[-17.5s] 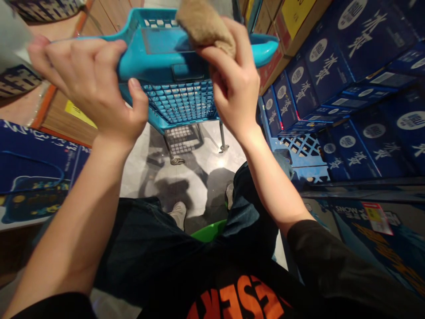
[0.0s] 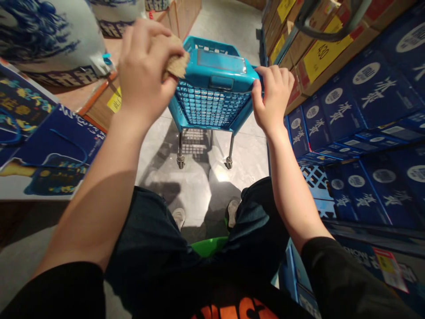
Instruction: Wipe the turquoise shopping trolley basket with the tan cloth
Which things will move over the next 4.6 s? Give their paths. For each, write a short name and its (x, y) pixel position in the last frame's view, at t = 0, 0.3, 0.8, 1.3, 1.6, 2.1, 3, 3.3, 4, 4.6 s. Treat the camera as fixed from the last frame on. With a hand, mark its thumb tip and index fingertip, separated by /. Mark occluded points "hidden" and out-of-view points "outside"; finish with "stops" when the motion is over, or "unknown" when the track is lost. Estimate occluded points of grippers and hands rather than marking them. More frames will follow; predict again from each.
tan cloth: (176, 62) (156, 51) (166, 58) (166, 56) (173, 53) (181, 56) (217, 51) (192, 39) (162, 44) (178, 58)
turquoise shopping trolley: (212, 92) (210, 91) (211, 91) (211, 92) (211, 92) (212, 92) (215, 86) stops
left hand: (168, 64)/(177, 50) (162, 64)/(172, 43) (169, 66)/(177, 50) (164, 63)/(171, 45) (170, 64)/(180, 44) (187, 60)/(191, 47) (211, 52)/(221, 41) (186, 43)/(195, 29) (164, 64)/(172, 38) (172, 66)/(183, 51)
right hand: (251, 79)/(244, 71) (249, 80)/(245, 75) (249, 80)/(245, 76) (249, 78)/(241, 72) (250, 75)/(242, 72) (247, 72)/(242, 72) (247, 57)/(238, 67) (247, 53)/(239, 65) (248, 60)/(236, 63) (251, 59)/(240, 67)

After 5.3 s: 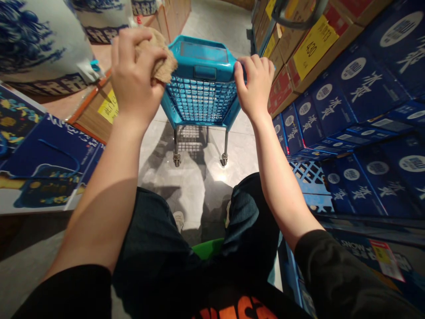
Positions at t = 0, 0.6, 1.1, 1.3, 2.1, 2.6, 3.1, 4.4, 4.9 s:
tan cloth: (161, 60) (138, 49) (137, 50) (175, 67) (152, 61) (123, 49) (133, 49) (213, 78) (210, 75)
turquoise shopping trolley: (201, 87) (199, 88) (199, 88) (201, 90) (202, 88) (201, 88) (200, 91) (207, 101) (208, 103)
left hand: (159, 71)/(167, 56) (141, 64)/(146, 42) (142, 60)/(148, 41) (171, 78)/(181, 67) (153, 67)/(159, 56) (124, 56)/(128, 42) (132, 48)/(137, 42) (209, 77)/(216, 73) (211, 75)/(218, 67)
right hand: (236, 62)/(228, 68) (234, 61)/(225, 69) (236, 65)/(226, 73) (236, 62)/(229, 73) (235, 63)/(233, 71) (235, 64)/(233, 72) (235, 66)/(233, 77) (236, 68)/(233, 86) (234, 68)/(232, 84)

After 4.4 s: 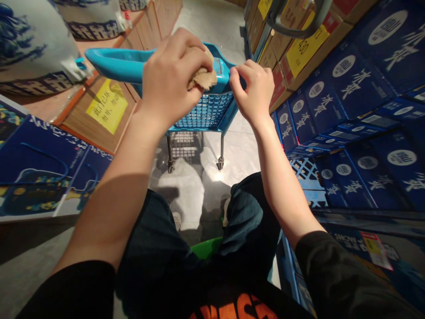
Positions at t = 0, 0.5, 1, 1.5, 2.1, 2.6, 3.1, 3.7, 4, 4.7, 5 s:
tan cloth: (205, 76) (202, 73) (217, 78) (203, 70) (146, 59) (117, 53) (125, 60) (129, 66) (126, 62) (117, 56) (144, 70)
left hand: (201, 75)/(207, 71) (202, 73)/(209, 65) (215, 74)/(223, 68) (204, 91)/(208, 82) (154, 76)/(155, 53) (129, 74)/(128, 45) (136, 80)/(129, 53) (126, 75)/(123, 55) (140, 78)/(133, 57) (134, 77)/(119, 56) (144, 83)/(143, 64)
right hand: (227, 66)/(226, 84) (226, 66)/(224, 83) (226, 63)/(225, 87) (226, 66)/(225, 84) (228, 66)/(226, 81) (228, 67)/(227, 79) (230, 66)/(227, 80) (231, 67)/(228, 82) (232, 65)/(229, 83) (232, 65)/(229, 82) (236, 65)/(231, 83)

